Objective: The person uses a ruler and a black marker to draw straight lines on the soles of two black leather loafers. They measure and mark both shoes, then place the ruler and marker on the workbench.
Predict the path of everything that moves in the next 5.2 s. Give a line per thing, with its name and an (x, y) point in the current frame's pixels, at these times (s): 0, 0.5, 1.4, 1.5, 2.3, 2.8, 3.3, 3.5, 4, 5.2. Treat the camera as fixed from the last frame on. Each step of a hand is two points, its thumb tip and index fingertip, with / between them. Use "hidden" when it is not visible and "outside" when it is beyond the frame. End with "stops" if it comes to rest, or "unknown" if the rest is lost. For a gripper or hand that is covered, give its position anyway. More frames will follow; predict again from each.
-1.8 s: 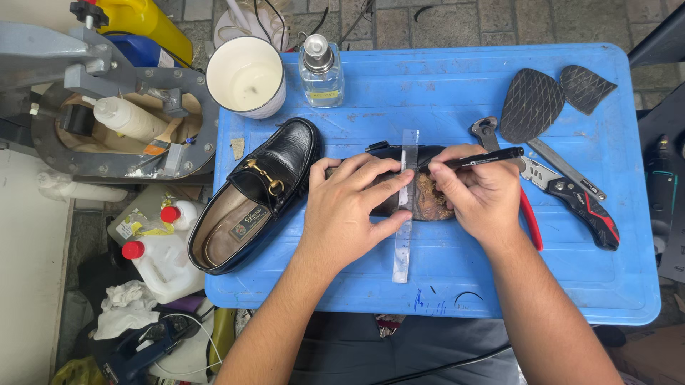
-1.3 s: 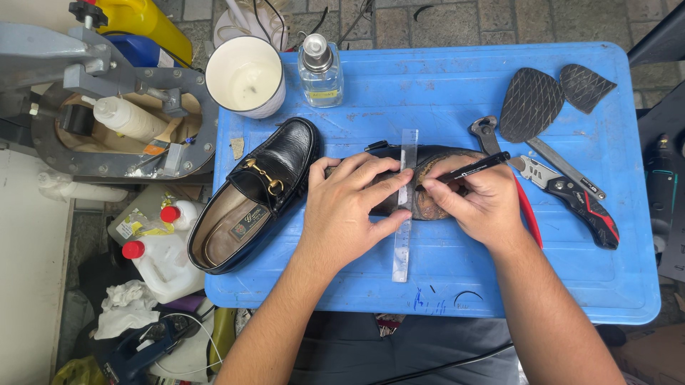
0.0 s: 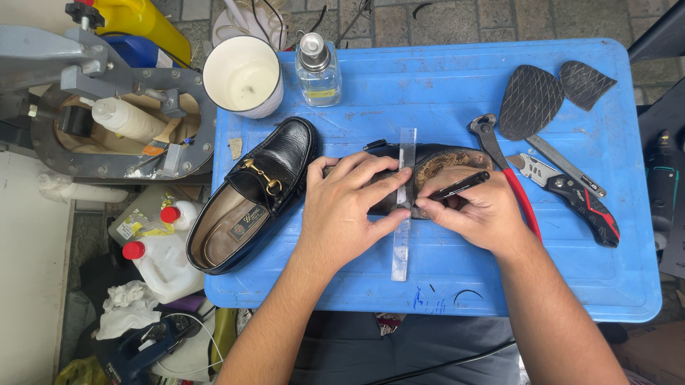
black loafer with worn brown sole: (417, 181) (417, 181) (418, 182) (419, 181) (404, 185) stops
metal ruler: (404, 204) (405, 205) (406, 205) (405, 205) (351, 237) hidden hidden hidden hidden hidden
black marker: (456, 188) (480, 234) (463, 254) (465, 253) (487, 230) (484, 240) (476, 237) (481, 231) stops
left hand: (407, 218)/(408, 174) (406, 218)/(409, 174) (407, 218)/(412, 175) (407, 217)/(412, 174) (351, 222)/(346, 213) (362, 243)/(346, 196) (367, 232)/(378, 164) (375, 230)/(386, 162) stops
right hand: (422, 204)/(425, 195) (433, 222)/(441, 214) (423, 231)/(432, 228) (423, 228)/(434, 225) (452, 216)/(453, 204) (439, 225)/(446, 215) (432, 229)/(436, 218) (435, 224)/(439, 212) (435, 221)/(439, 210) (432, 224)/(437, 216)

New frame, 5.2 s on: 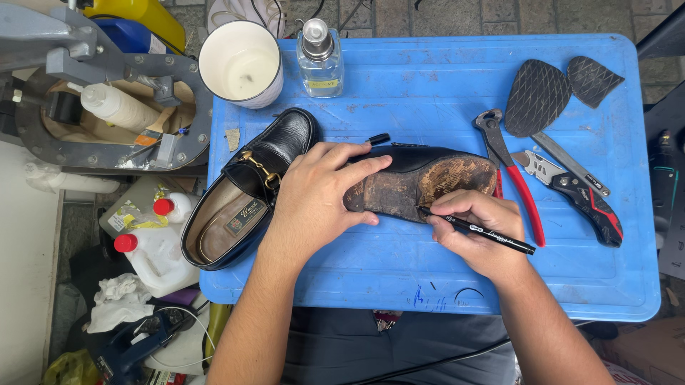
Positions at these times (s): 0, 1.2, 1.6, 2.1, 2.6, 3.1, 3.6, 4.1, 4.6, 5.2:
black marker: (479, 231) (488, 222) (487, 219) (487, 220) (487, 225) (487, 227) (486, 233) (478, 252) stops
left hand: (374, 228)/(388, 158) (401, 224)/(405, 158) stops
right hand: (432, 222)/(437, 214) (438, 214)/(445, 204) (439, 211)/(446, 201) (438, 213)/(444, 204) (435, 220)/(444, 212) (435, 221)/(445, 213) (436, 224)/(448, 217) (433, 224)/(448, 220) stops

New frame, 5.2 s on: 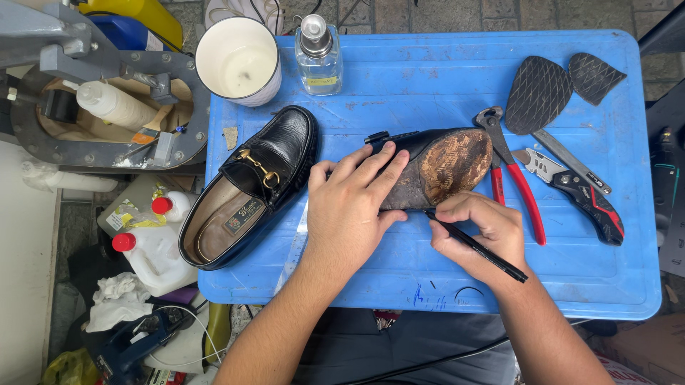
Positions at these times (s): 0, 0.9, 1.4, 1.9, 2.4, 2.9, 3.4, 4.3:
black loafer with worn brown sole: (411, 172) (409, 181) (403, 185) (401, 189) (401, 189) (401, 189) (401, 189) (415, 184)
black marker: (478, 247) (504, 225) (528, 167) (522, 163) (514, 158) stops
twin-tip marker with white lettering: hidden hidden hidden hidden (151, 133) (444, 267) (475, 248) (506, 189)
blue marker cap: hidden hidden hidden (164, 142) (257, 198) (393, 279) (430, 258) (393, 210)
left hand: (403, 222)/(404, 151) (400, 226)/(407, 158) (381, 219)/(385, 188) (173, 143)/(160, 128) (156, 131)/(146, 128) (388, 286)/(379, 272) (440, 272)/(412, 276) (385, 225)/(382, 203)
right hand: (429, 225)/(445, 221) (465, 205)/(478, 193) (542, 169)/(541, 142) unknown

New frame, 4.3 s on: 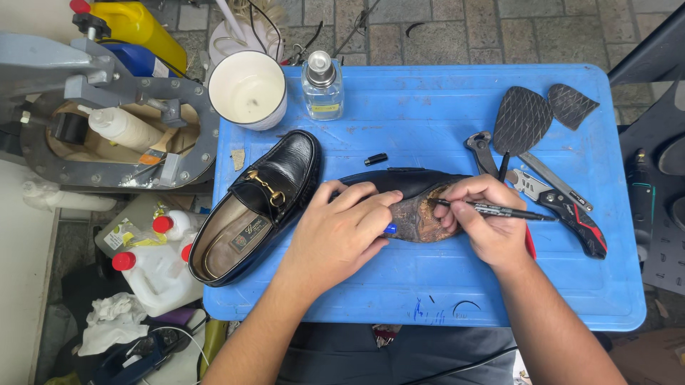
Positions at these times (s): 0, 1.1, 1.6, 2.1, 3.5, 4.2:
twin-tip marker with white lettering: (495, 210) (483, 214) (482, 214) (481, 215) (477, 222) (476, 233)
blue marker cap: (390, 229) (384, 232) (384, 231) (382, 230) (380, 228) (375, 226)
right hand: (457, 202)/(455, 198) (438, 204)/(441, 196) (436, 206)/(441, 196) (436, 209)/(441, 201) (432, 218)/(437, 211) (431, 227)/(436, 219)

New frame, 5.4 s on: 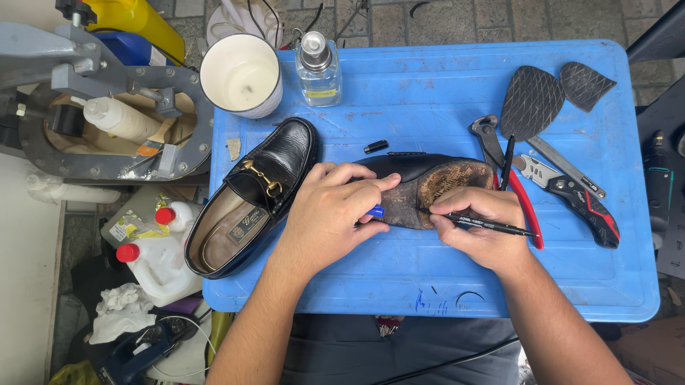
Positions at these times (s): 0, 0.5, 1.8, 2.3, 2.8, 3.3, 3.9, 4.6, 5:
left hand: (386, 233)/(388, 199) (386, 233)/(385, 200) (385, 229)/(392, 188) (385, 227)/(395, 184) (385, 227)/(396, 183) (385, 229)/(396, 185) (383, 231)/(377, 203) (376, 231)/(363, 205) (376, 231)/(362, 205)
right hand: (433, 221)/(438, 211) (434, 221)/(439, 213) (432, 224)/(437, 214) (431, 229)/(436, 220) (432, 233)/(435, 225) (430, 235)/(434, 228) (436, 231)/(438, 224) (436, 207)/(436, 197) (434, 208)/(434, 199)

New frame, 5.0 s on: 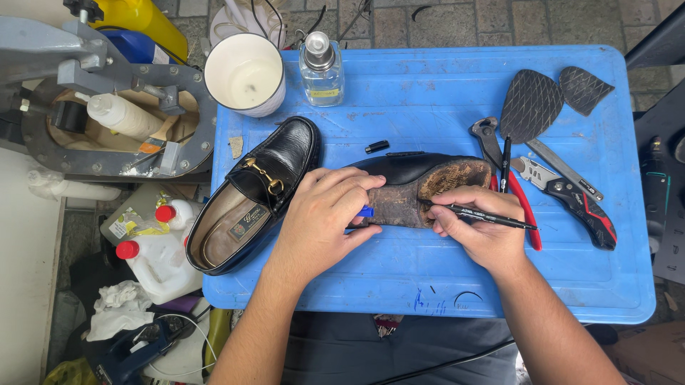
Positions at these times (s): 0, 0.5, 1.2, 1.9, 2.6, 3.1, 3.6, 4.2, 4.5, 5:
black loafer with worn brown sole: (404, 190) (404, 190) (403, 199) (394, 208) (405, 206) stops
twin-tip marker with white lettering: (479, 215) (480, 215) (511, 219) (493, 214) (479, 291) (483, 284) (484, 270) (468, 268) stops
blue marker cap: (365, 213) (365, 213) (347, 224) (338, 273) (398, 264) (396, 269) (407, 270) (417, 277) (416, 279) (420, 283)
left hand: (378, 232)/(365, 206) (378, 233)/(367, 205) (361, 242)/(342, 222) (348, 279)/(344, 265) (396, 268)/(397, 254) (400, 275)/(403, 244) (413, 278)/(413, 257) (424, 289)/(420, 264) (425, 293)/(419, 269) (431, 301)/(422, 269)
right hand: (436, 210)/(437, 201) (438, 210)/(438, 201) (474, 202)/(475, 190) (460, 201)/(465, 185) (459, 288)/(455, 278) (461, 280)/(464, 270) (461, 269)/(459, 261) (441, 274)/(441, 263) (440, 275)/(437, 262) (447, 272)/(442, 262)

